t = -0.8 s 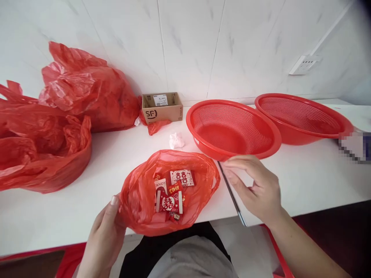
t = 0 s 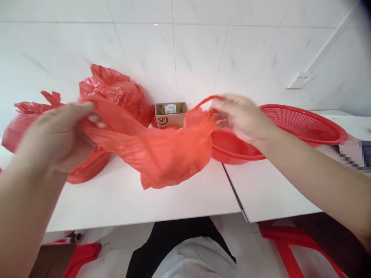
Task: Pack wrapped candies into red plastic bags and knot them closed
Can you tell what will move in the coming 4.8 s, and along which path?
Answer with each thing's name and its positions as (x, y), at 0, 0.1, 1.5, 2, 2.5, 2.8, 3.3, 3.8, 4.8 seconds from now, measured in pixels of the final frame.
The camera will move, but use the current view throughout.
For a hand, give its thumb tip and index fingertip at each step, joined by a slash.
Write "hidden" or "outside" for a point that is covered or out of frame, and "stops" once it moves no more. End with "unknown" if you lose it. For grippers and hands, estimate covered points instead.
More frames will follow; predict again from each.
red plastic bag with candies: (165, 153) (165, 161) (155, 157) (148, 148) (155, 155) (159, 168) (165, 160) (146, 173) (146, 162)
right hand: (216, 98)/(219, 103) (206, 98)/(210, 105) (192, 99)/(198, 96) (191, 111)/(198, 104) (120, 93)/(130, 87) (158, 119)/(161, 117) (159, 126)/(149, 131) (152, 138)/(154, 137) (164, 104)/(170, 115)

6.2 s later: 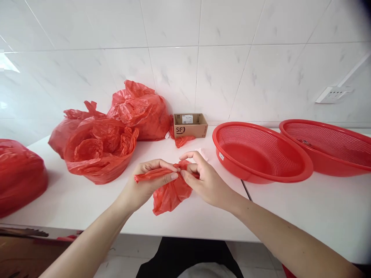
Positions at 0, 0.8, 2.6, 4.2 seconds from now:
red plastic colander: (329, 148) (329, 148) hidden (339, 144)
left hand: (177, 174)/(177, 172) (167, 170)/(161, 171) unknown
right hand: (182, 173)/(179, 165) (175, 178)/(172, 183) (197, 186)/(200, 194) (336, 149)/(364, 157)

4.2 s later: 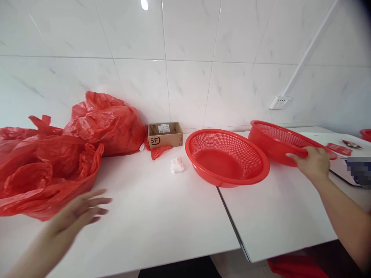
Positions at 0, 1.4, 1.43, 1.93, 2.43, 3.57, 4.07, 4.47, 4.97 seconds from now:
thin red plastic bag: hidden hidden hidden (47, 165) hidden hidden (122, 232) (123, 232) (154, 236)
red plastic colander: (287, 144) (193, 162) (193, 163) (204, 173) (199, 168) stops
left hand: (97, 204)/(106, 193) (43, 162)/(48, 156) (46, 164)/(50, 158) (60, 178)/(51, 165) unknown
right hand: (286, 148)/(304, 153) (213, 187)/(210, 185) (214, 188)/(211, 187) (229, 203)/(224, 200) unknown

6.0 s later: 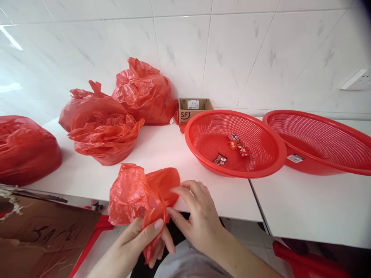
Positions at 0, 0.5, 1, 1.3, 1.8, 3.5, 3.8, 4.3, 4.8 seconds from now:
thin red plastic bag: (144, 199) (155, 183) (161, 196) (173, 183) (174, 199) (172, 208) (170, 196) (175, 198) (180, 195)
dark red candy packet with cream label: (221, 159) (221, 159) (221, 159) (221, 159) (221, 159) (220, 161) (217, 146) (183, 172) (169, 191)
left hand: (165, 218)/(171, 251) (93, 195)/(127, 186) (161, 186)/(166, 178) (134, 178)/(137, 166) (147, 192)/(161, 168) (150, 185)/(150, 169) (150, 180)/(145, 165) (155, 182)/(151, 166) (156, 183)/(153, 168)
right hand: (170, 206)/(171, 193) (194, 184)/(185, 176) (174, 201)/(165, 192) (216, 172)/(218, 173) (199, 175)/(195, 176) (225, 162)/(217, 158) (221, 143)/(223, 144) (192, 170)/(186, 170) (220, 163)/(211, 158)

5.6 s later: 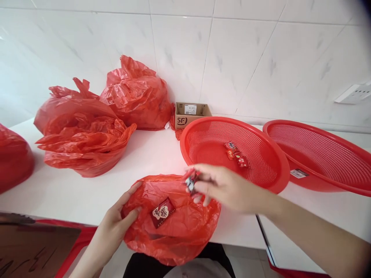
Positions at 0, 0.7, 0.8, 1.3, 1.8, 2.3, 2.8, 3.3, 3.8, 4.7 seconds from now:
small dark wrapped candy: (191, 182) (163, 196) stops
small orange wrapped candy: (231, 154) (231, 158) (232, 160) (208, 157) (167, 205) (175, 194) (175, 194) (175, 194) (175, 194) hidden
red candy packet with white lettering: (242, 161) (237, 166) (236, 166) (231, 172) (206, 190) (189, 203) (194, 206) (198, 211) stops
red candy packet with black character: (231, 146) (231, 146) (231, 146) (231, 146) (231, 146) (231, 146) (231, 146) (231, 146) (231, 156) (180, 220)
left hand: (143, 202)/(139, 182) (144, 201)/(139, 183) (143, 201)/(137, 183) (145, 201)/(138, 182) (144, 203)/(139, 183) (142, 203)/(137, 184) (141, 204)/(135, 184) (145, 207)/(142, 184) (147, 207)/(143, 184) (149, 212)/(145, 184)
right hand: (194, 185)/(183, 180) (234, 167)/(226, 158) (237, 166)/(231, 163) (211, 169)/(203, 158) (169, 212)/(158, 202) (184, 205)/(174, 183) (199, 215)/(187, 187) (204, 213)/(198, 194) (234, 165)/(225, 157) (221, 217)/(215, 208)

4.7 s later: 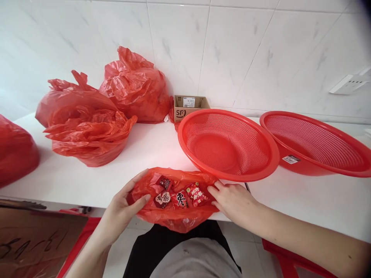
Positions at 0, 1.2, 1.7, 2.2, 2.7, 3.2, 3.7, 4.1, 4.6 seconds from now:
thin red plastic bag: (176, 199) (145, 183) (109, 173) (120, 192) (126, 189) (127, 200) (154, 162) (140, 208) (144, 202)
left hand: (152, 191)/(147, 170) (56, 137)/(65, 134) unknown
right hand: (217, 198)/(213, 192) (237, 122)/(237, 116) (179, 65)/(182, 43) (93, 103)/(90, 78) (128, 149)/(134, 139) (143, 141)/(152, 154) (177, 117)/(184, 124) (123, 127)/(153, 125) (151, 135)/(155, 133)

